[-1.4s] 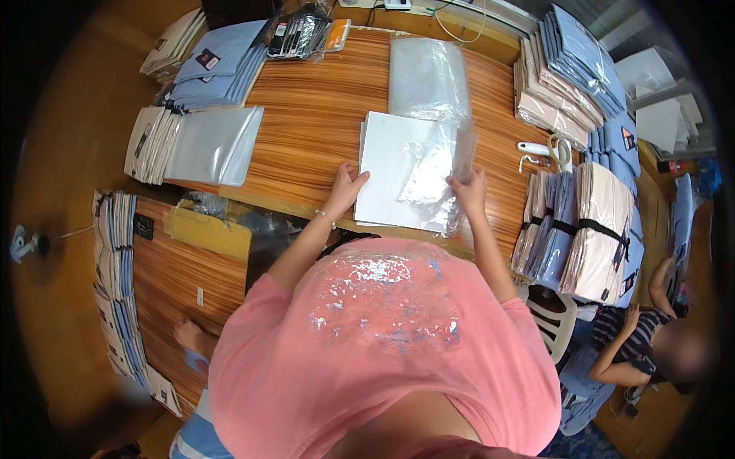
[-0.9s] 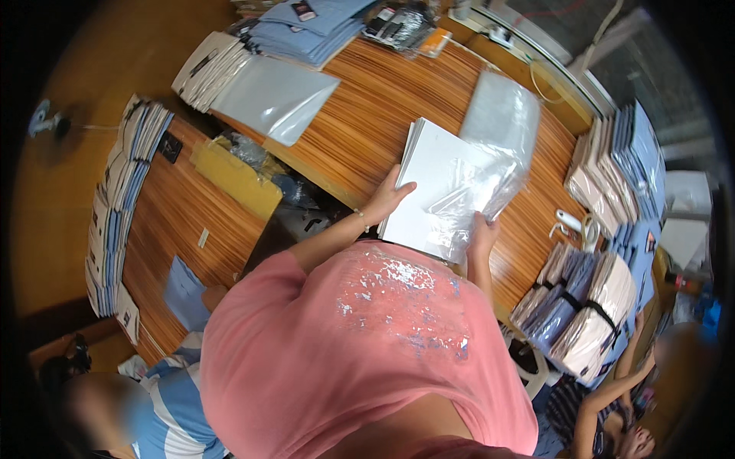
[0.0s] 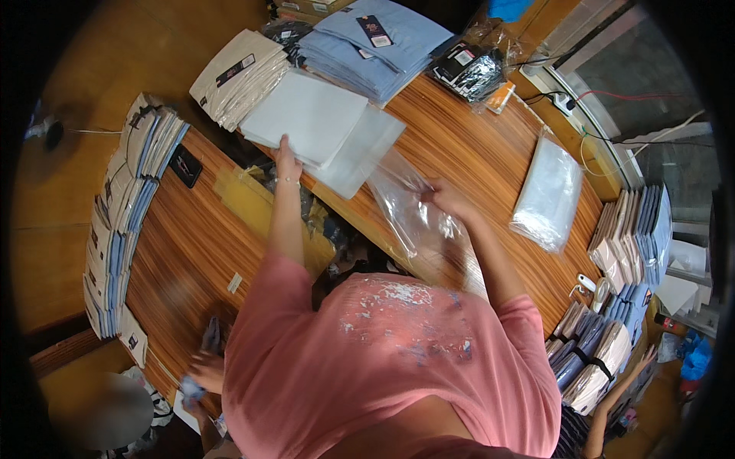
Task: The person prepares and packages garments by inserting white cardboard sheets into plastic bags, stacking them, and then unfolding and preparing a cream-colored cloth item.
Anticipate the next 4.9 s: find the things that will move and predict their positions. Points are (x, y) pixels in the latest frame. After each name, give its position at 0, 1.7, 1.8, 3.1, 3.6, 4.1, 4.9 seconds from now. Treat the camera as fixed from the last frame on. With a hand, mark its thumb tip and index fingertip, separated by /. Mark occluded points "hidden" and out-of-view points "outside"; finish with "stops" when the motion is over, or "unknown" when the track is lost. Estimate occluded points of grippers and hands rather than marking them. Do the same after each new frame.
stack of white cardboard sheets: (304, 117) (322, 139) stops
loose crinkled clear plastic bag: (413, 207) (166, 157) (163, 154) (284, 100) (291, 95) (324, 98) hidden
stack of clear plastic bags: (548, 193) (360, 159) (340, 156) (264, 122) (267, 113) (259, 131) (259, 131)
left hand: (284, 135)/(277, 137) (169, 165)/(159, 153) (169, 161)/(159, 150) (301, 140)/(288, 114) (312, 135)/(298, 104) (330, 158)/(331, 137) (333, 141)/(340, 126)
right hand: (420, 199)/(412, 188) (390, 167)/(390, 148) (369, 158)/(370, 142) (330, 97)/(325, 86) (334, 115)/(323, 91) (384, 137)/(393, 124) (420, 298)/(418, 284)

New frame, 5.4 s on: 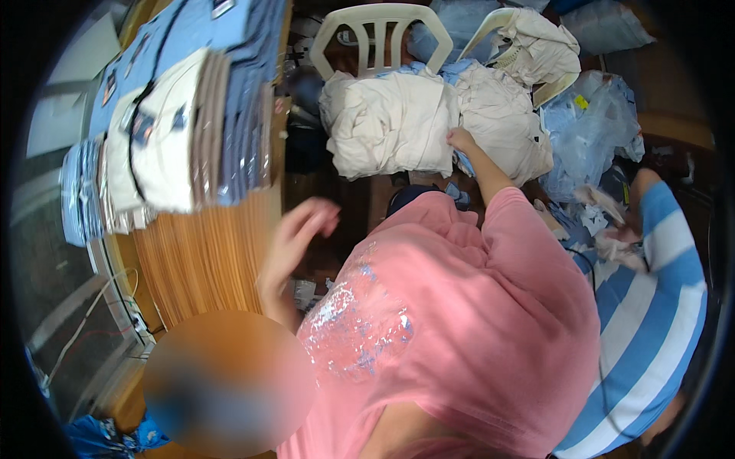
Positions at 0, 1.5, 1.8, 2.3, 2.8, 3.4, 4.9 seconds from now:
loose crinkled clear plastic bag: hidden hidden hidden hidden hidden (265, 445) (200, 445)
cream long-sleeved shirt: (390, 120) (457, 19) (428, 80) (241, 194) (255, 456) (253, 304) (232, 331)
left hand: (318, 221)/(326, 223) outside (517, 23)/outside (167, 358)/(113, 156) outside (254, 408)/(260, 419) (235, 371)/(235, 366)
right hand: (440, 140)/(444, 143) (581, 16)/(570, 3) outside (345, 114)/(319, 104) (175, 418)/(173, 424) (164, 273)/(151, 271) (205, 258)/(189, 252)

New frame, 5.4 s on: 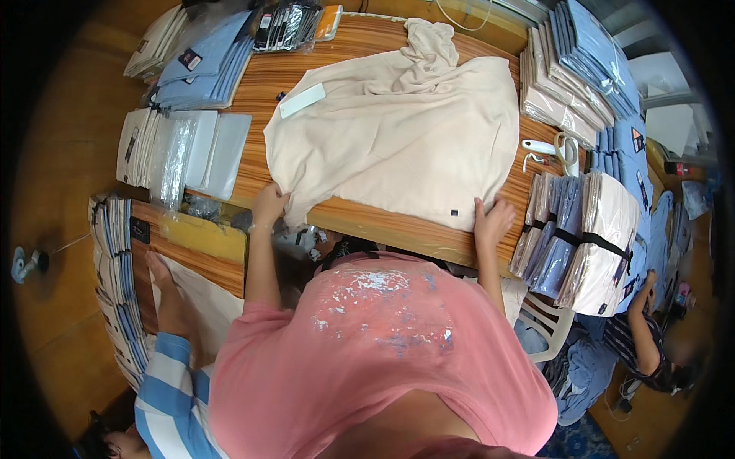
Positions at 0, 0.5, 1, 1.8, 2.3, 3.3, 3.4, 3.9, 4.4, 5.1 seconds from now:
cream long-sleeved shirt: (396, 138) (421, 47) (329, 70) (378, 150) (377, 123) (316, 136) stops
left hand: (288, 189)/(278, 186) outside (180, 103)/(191, 76) (307, 74)/(299, 73) (311, 41)/(301, 30) (200, 160)/(199, 157) (195, 152)/(195, 149) (208, 175)/(205, 163) (202, 172)/(197, 163) (211, 139)/(208, 124)
right hand: (481, 199)/(498, 197) (592, 49)/(590, 42) (593, 169)/(601, 153) (488, 101)/(485, 97) (515, 87)/(520, 80) (435, 161)/(439, 146) (377, 153)/(372, 138) (280, 189)/(274, 182) (269, 184)/(262, 175) (258, 129)/(253, 110)

